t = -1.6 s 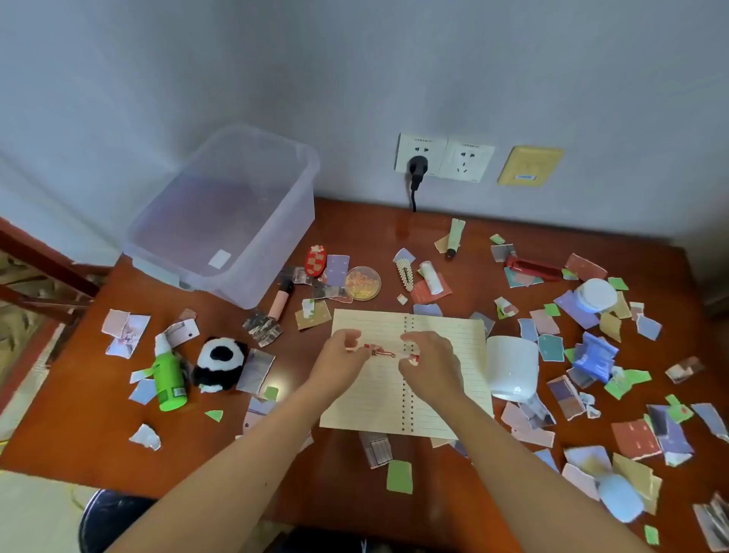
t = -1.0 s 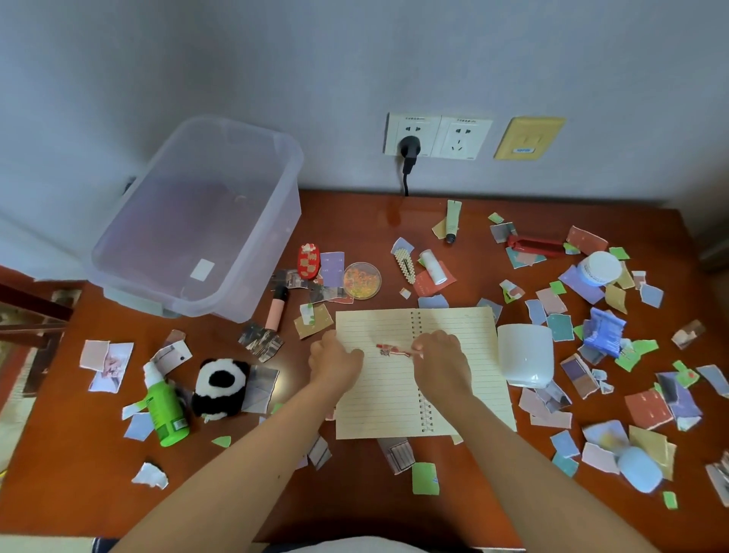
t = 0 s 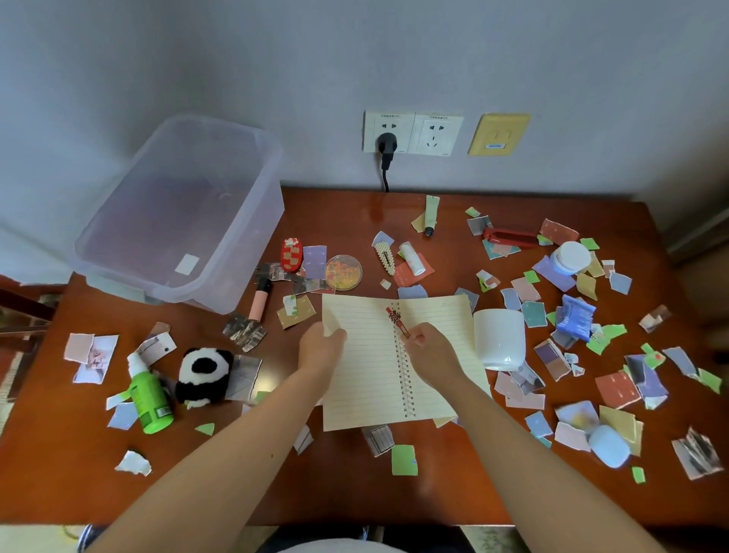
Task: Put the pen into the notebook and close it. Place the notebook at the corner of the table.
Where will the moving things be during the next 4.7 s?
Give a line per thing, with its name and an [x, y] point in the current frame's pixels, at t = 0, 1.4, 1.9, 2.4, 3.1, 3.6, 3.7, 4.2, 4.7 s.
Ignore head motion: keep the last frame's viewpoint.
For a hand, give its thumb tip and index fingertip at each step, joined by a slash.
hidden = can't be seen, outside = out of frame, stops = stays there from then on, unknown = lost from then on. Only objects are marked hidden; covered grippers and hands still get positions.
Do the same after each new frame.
red pen: [402, 328] [366, 351] hidden hidden hidden hidden hidden hidden hidden
spiral notebook with lilac cover: [401, 360] [375, 352] [391, 351] [395, 351] [406, 351] [411, 318] [404, 313] [234, 271] outside
left hand: [339, 331]/[341, 328] [338, 311]/[337, 305] [380, 301]/[361, 304] [374, 347]/[377, 338] [394, 329]/[385, 331] [388, 289]/[376, 293] [377, 280]/[363, 284] [208, 240]/[209, 240] outside
right hand: [410, 336]/[407, 336] [369, 353]/[371, 354] [391, 344]/[377, 342] [421, 334]/[417, 340] [423, 348]/[431, 340] [430, 303]/[423, 297] [421, 294]/[416, 284] [273, 246]/[260, 238] [37, 186]/[17, 180]

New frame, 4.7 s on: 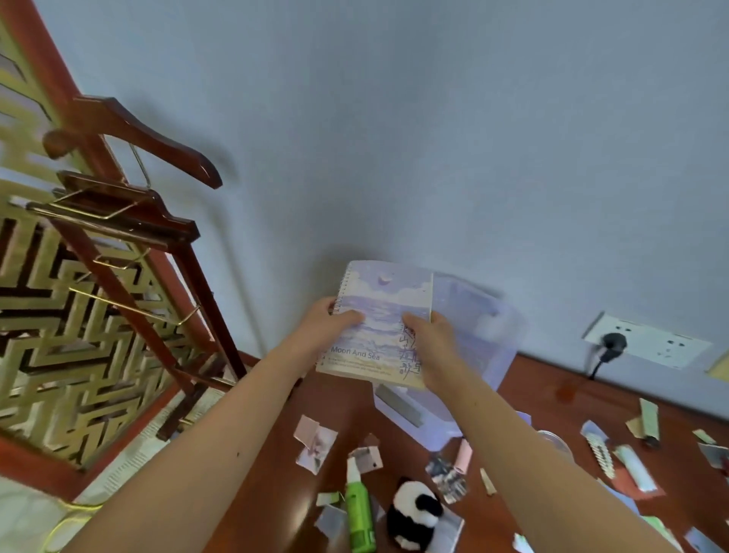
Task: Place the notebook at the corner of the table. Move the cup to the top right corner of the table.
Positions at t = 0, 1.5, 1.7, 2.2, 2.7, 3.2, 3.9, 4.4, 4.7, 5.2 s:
spiral notebook with lilac cover: [383, 324] [381, 348] [379, 349] [377, 351] [371, 350] [368, 339] [354, 328] stops
left hand: [364, 313]/[357, 306] [356, 326]/[351, 317] [357, 327]/[341, 320] [356, 326]/[343, 320] [352, 330]/[345, 326] [364, 330]/[355, 321] [420, 345]/[423, 335] [632, 455]/[633, 440] outside outside
right hand: [403, 321]/[398, 315] [390, 340]/[384, 331] [389, 337]/[385, 329] [387, 337]/[381, 330] [385, 331]/[381, 323] [386, 328]/[385, 316] [476, 360]/[468, 347] [696, 497]/[678, 469] outside outside

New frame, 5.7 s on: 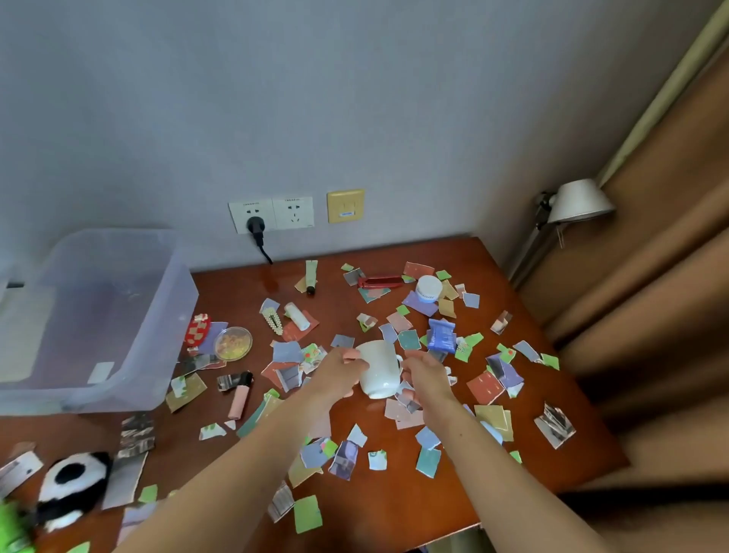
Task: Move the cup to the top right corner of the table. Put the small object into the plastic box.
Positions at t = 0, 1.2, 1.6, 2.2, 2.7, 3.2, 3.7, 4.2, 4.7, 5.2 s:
white mug: [379, 368] [408, 325] [450, 265] [473, 233] stops
dark red folding comb: [382, 282] [382, 282] [382, 282] [382, 282] [382, 282] [382, 282] [382, 282] [382, 282] [391, 285] [394, 268]
left hand: [363, 361]/[359, 351] [421, 304]/[387, 312] [464, 250]/[442, 254] [487, 232]/[466, 217] [483, 238]/[467, 214] [484, 240]/[466, 211] [447, 251]/[440, 236] [411, 273]/[409, 260] [388, 286]/[386, 272] [396, 260]/[393, 269]
right hand: [404, 362]/[404, 352] [435, 305]/[431, 305] [477, 252]/[473, 255] [499, 221]/[492, 217] [495, 228]/[495, 216] [492, 230]/[487, 223] [476, 251]/[473, 246] [425, 277]/[423, 265] [422, 294]/[419, 271] [422, 268]/[422, 260]

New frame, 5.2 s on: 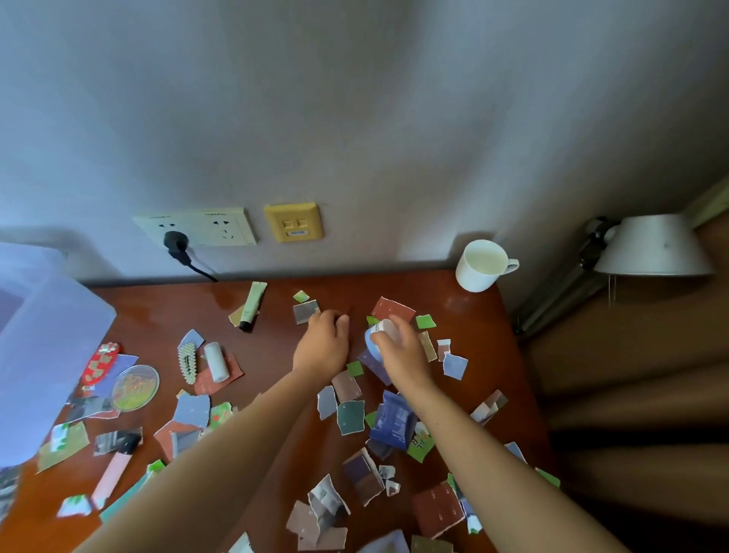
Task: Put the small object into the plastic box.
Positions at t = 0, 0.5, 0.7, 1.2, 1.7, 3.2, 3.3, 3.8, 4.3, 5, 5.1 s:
small blue jar with white lid: [382, 339] [291, 370] [202, 391] outside outside [25, 315] stops
dark red folding comb: [339, 323] [248, 373] [146, 395] outside outside outside outside outside stops
left hand: [343, 312]/[344, 320] [225, 349]/[244, 386] [110, 377]/[150, 412] outside outside outside outside outside outside [46, 478]/[51, 471] [57, 481]/[68, 471]
right hand: [375, 331]/[384, 314] [290, 350]/[283, 363] [193, 369]/[186, 387] outside outside [4, 323]/[39, 297] [12, 319]/[41, 299] outside outside [94, 474]/[88, 459] [105, 476]/[94, 464]

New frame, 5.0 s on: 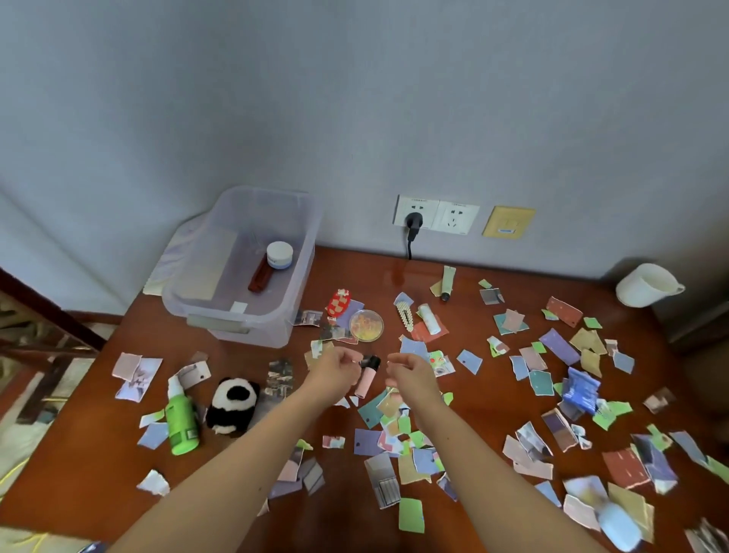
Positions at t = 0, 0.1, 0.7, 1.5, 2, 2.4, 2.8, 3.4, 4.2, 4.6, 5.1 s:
pink cosmetic tube with black cap: [367, 379] [367, 379] [370, 371] [331, 299] [330, 300] [338, 294] [309, 249] [276, 263] [279, 273] stops
red checkered hair clip: [337, 303] [337, 303] [337, 303] [342, 295] [341, 299] [355, 288] [327, 243] [282, 246] [295, 259] [295, 259] hidden
left hand: [356, 363]/[360, 359] [358, 368]/[364, 364] [372, 367]/[366, 362] [345, 297]/[335, 299] [341, 298]/[330, 297] [353, 285]/[349, 294] [326, 242]/[325, 247] [278, 253]/[281, 255] [279, 233]/[290, 224] [355, 282]/[363, 274] [381, 314]/[384, 308]
right hand: [393, 367]/[386, 357] [395, 372]/[386, 362] [384, 376]/[383, 360] [368, 306]/[362, 294] [360, 303]/[354, 290] [355, 281]/[356, 276] [332, 238]/[334, 232] [284, 211]/[273, 226] [321, 228]/[315, 226] [395, 291]/[386, 280] [414, 316]/[408, 306]

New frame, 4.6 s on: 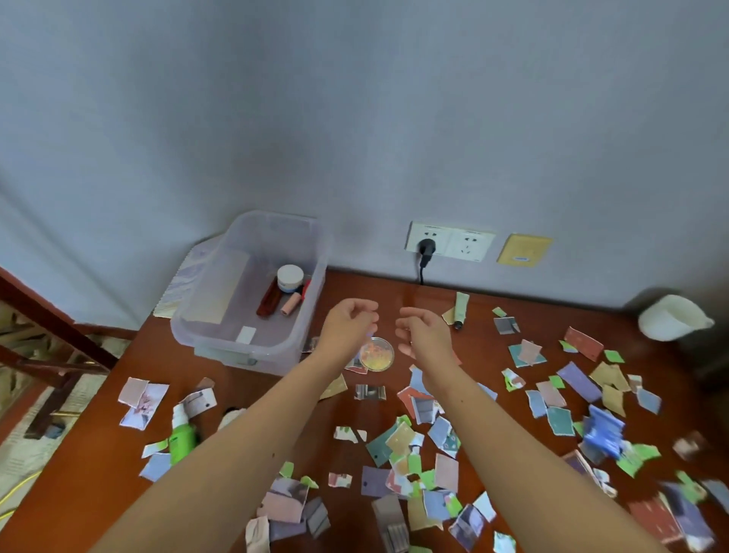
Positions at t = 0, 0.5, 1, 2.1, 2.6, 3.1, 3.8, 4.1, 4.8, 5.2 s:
round clear case of colorful bits: [376, 355] [376, 355] [384, 349] [384, 355] [370, 329] [309, 315] [252, 281] [259, 273] [265, 270] hidden
pearl hair clip: [416, 341] [416, 341] [417, 339] [410, 336] [396, 322] [340, 304] [283, 265] [283, 267] hidden hidden
left hand: [367, 314]/[374, 306] [392, 346]/[395, 341] [393, 349]/[391, 334] [381, 347]/[387, 342] [364, 317]/[363, 308] [303, 300]/[300, 289] [234, 275]/[233, 257] [249, 274]/[259, 260] [258, 269]/[260, 251] [280, 265]/[283, 245]
right hand: [407, 324]/[398, 313] [427, 350]/[420, 339] [417, 341]/[418, 328] [409, 334]/[409, 333] [394, 318]/[390, 320] [338, 301]/[333, 307] [281, 270]/[270, 264] [279, 264]/[271, 263] [286, 245]/[274, 259] [321, 268]/[314, 259]

